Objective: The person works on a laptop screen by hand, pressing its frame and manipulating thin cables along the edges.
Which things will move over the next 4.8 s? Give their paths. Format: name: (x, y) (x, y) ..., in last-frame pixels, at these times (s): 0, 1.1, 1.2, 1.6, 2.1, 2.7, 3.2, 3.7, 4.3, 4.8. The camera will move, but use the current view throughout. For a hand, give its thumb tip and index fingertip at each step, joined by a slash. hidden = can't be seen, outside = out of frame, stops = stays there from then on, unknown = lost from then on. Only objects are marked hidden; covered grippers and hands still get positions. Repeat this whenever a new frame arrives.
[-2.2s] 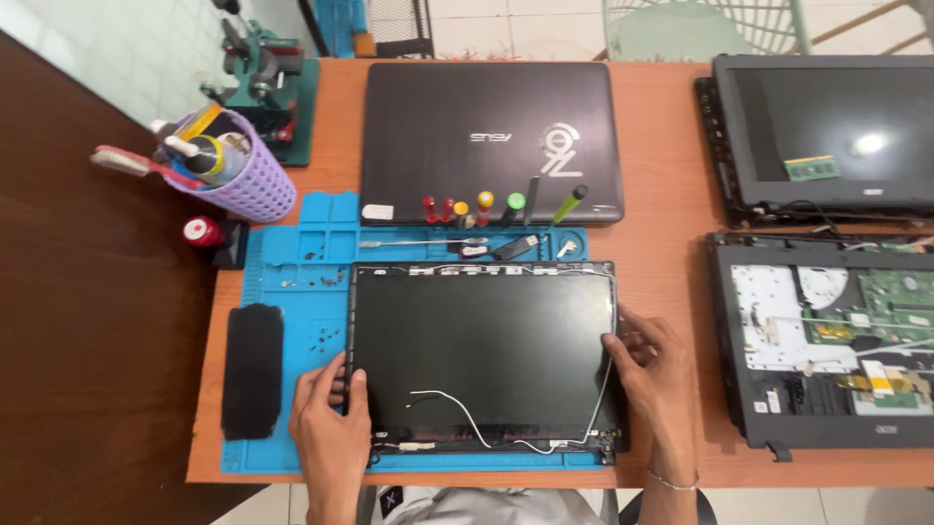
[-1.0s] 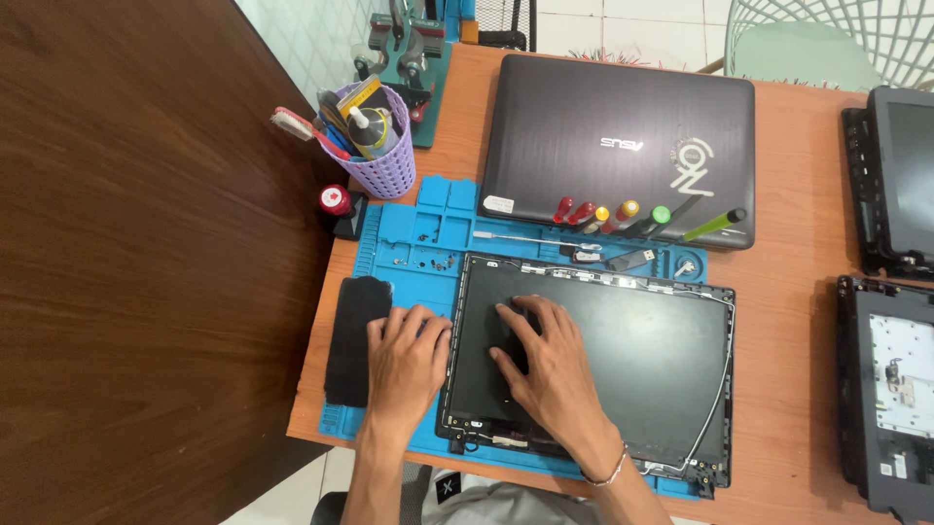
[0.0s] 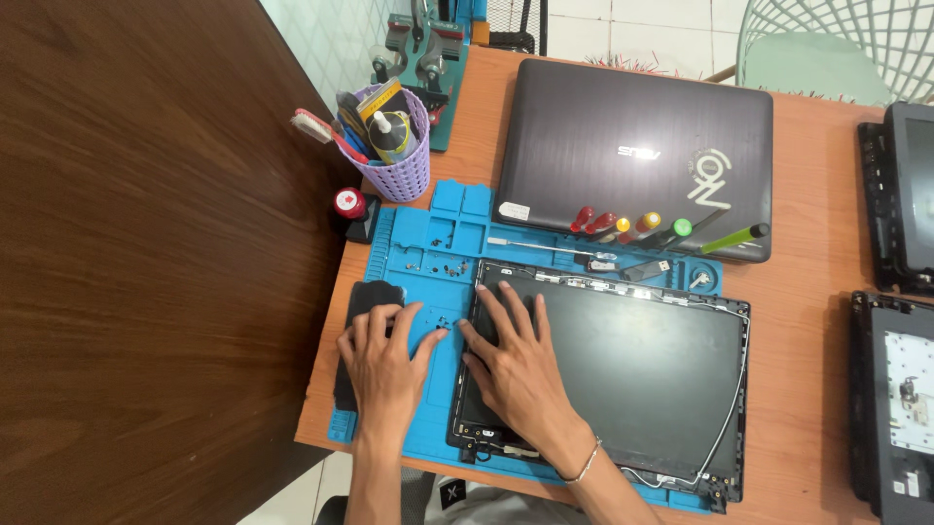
thin white antenna cable: (737, 397) (737, 397) (737, 397) (737, 397) (737, 397) (742, 428) (746, 406) (751, 406) (752, 402) (764, 407)
left hand: (445, 336)/(418, 307) (426, 329)/(406, 308) (426, 328)/(407, 309) (447, 331)/(440, 338) (545, 339)/(541, 345) (633, 341)/(640, 306) (633, 333)/(640, 300) stops
right hand: (468, 360)/(463, 322) (453, 360)/(442, 319) (454, 361)/(442, 320) (504, 343)/(494, 319) (637, 358)/(641, 353) (728, 331)/(731, 318) (742, 316)/(750, 313) (746, 326)/(742, 311) (748, 323)/(745, 296) (751, 331)/(751, 294)

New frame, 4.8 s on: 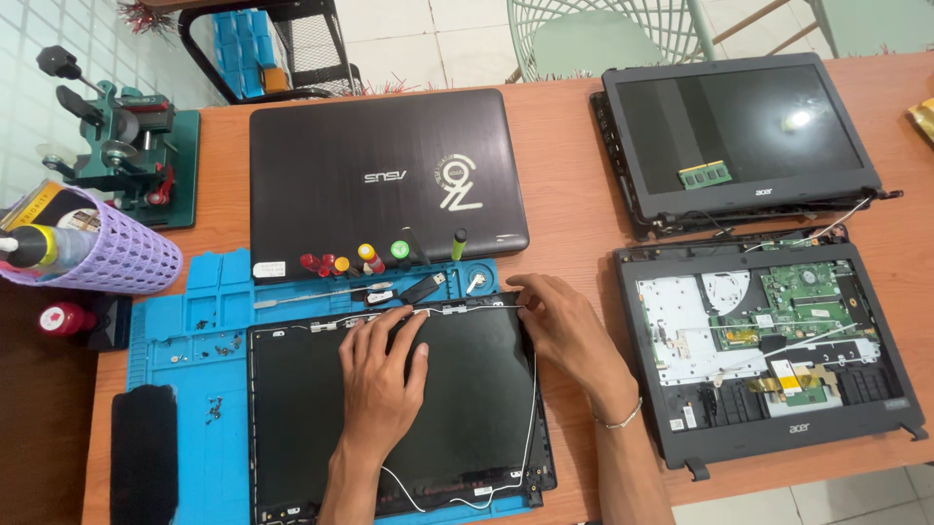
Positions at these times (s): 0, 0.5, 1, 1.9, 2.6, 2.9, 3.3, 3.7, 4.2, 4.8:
thin white antenna cable: (533, 386) (531, 391) (535, 395) (543, 401) stops
left hand: (424, 349)/(421, 316) (424, 349)/(421, 316) (423, 348)/(420, 316) (416, 345)/(405, 305) (383, 339)/(379, 307) (377, 338)/(379, 313) (391, 345)/(398, 314) (401, 343)/(403, 313) (409, 343)/(409, 311) (433, 349)/(425, 309)
right hand: (523, 313)/(511, 279) (524, 305)/(512, 277) (521, 308)/(514, 282) (492, 324)/(498, 313) (482, 311)/(490, 307) (479, 311)/(489, 307) (476, 316)/(483, 309) (475, 313)/(484, 309) (476, 312)/(483, 308) (477, 321)/(479, 313)

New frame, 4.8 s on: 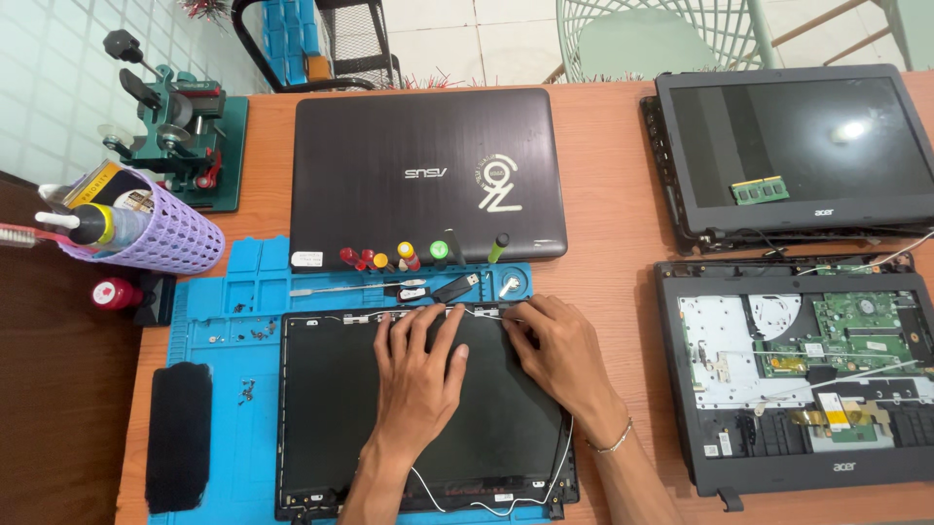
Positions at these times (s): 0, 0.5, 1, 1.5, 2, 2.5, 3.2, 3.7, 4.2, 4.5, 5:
left hand: (463, 351)/(457, 310) (463, 349)/(466, 313) (476, 358)/(476, 318) (497, 354)/(489, 313) (488, 353)/(487, 316) (487, 352)/(489, 317) (478, 345)/(472, 314) (477, 349)/(481, 315) (482, 353)/(490, 314) (483, 355)/(490, 319) (481, 349)/(482, 319)
right hand: (509, 326)/(512, 318) (507, 333)/(510, 326) (517, 318)/(523, 311) (529, 326)/(530, 316) (532, 330)/(534, 321) (529, 331)/(527, 318) (528, 337)/(525, 324) (525, 328)/(526, 316) stops

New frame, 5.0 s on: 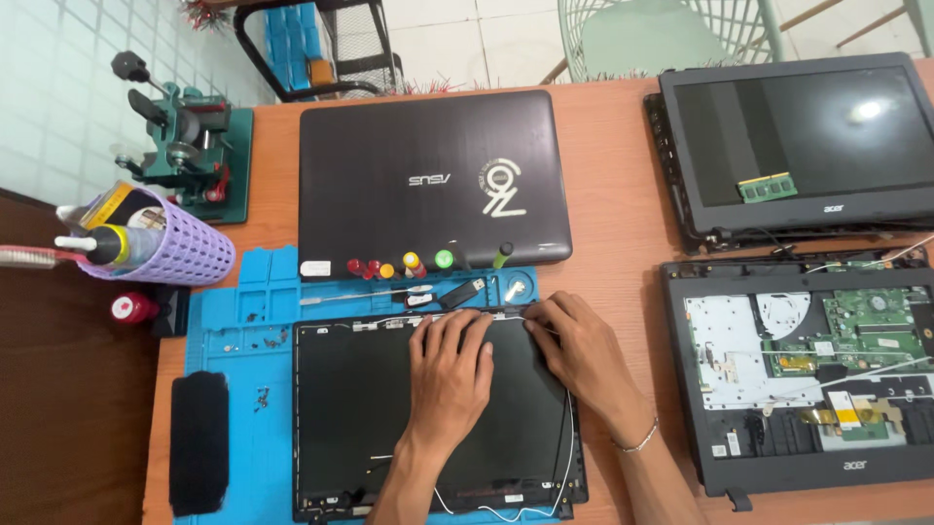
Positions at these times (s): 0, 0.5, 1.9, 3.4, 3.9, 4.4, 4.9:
left hand: (489, 347)/(489, 317) (490, 342)/(495, 313) (513, 355)/(506, 311) (517, 349)/(509, 305) (519, 350)/(510, 302) (520, 349)/(517, 304) unknown
right hand: (530, 325)/(533, 316) (533, 314)/(536, 307) (543, 315)/(547, 307) (548, 305)/(555, 300) (546, 302)/(550, 297) (545, 299)/(549, 295) (543, 306)/(548, 302)

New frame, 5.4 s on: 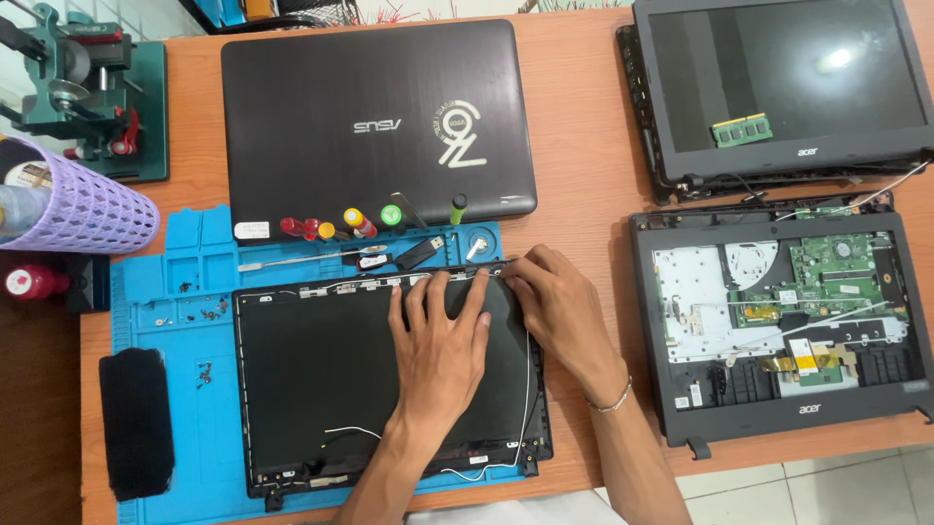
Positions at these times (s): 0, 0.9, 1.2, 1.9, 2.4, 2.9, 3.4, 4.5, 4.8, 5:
left hand: (485, 319)/(483, 274) (487, 318)/(483, 274) (487, 320)/(490, 277) (491, 321)/(494, 276) (505, 316)/(499, 271) (511, 311)/(510, 270) stops
right hand: (512, 280)/(509, 275) (517, 274)/(512, 270) (518, 270)/(512, 263) (524, 268)/(526, 258) (539, 274)/(544, 266) (533, 276)/(535, 268) (532, 269)/(535, 267) (534, 264)/(534, 268) stops

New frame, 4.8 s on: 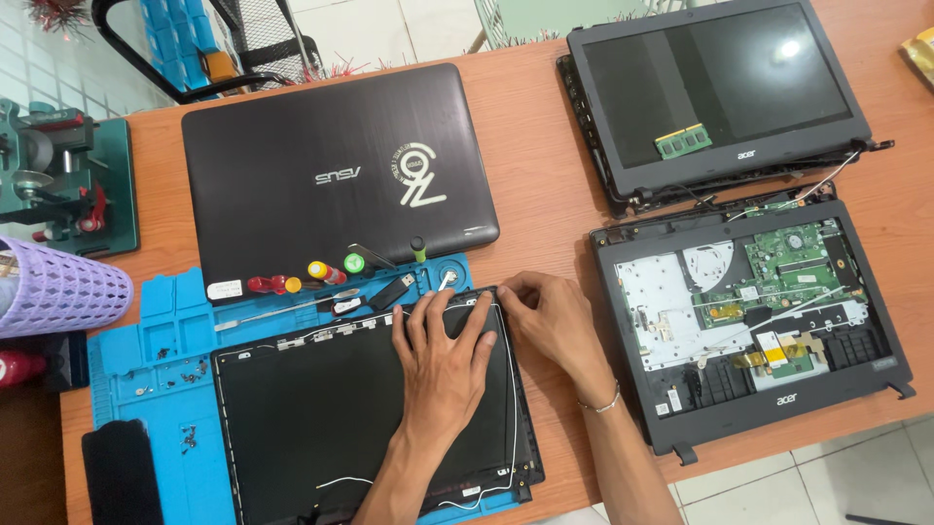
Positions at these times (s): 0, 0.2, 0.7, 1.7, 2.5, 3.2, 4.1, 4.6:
thin white antenna cable: (514, 389) (514, 389) (514, 388) (515, 388) (515, 390) (514, 390) (532, 396) (539, 398)
left hand: (492, 336)/(487, 296) (492, 336)/(487, 296) (490, 336)/(487, 298) (490, 337)/(487, 296) (490, 337)/(488, 298) (490, 338)/(488, 297) (489, 339)/(481, 314) (489, 341)/(483, 321)

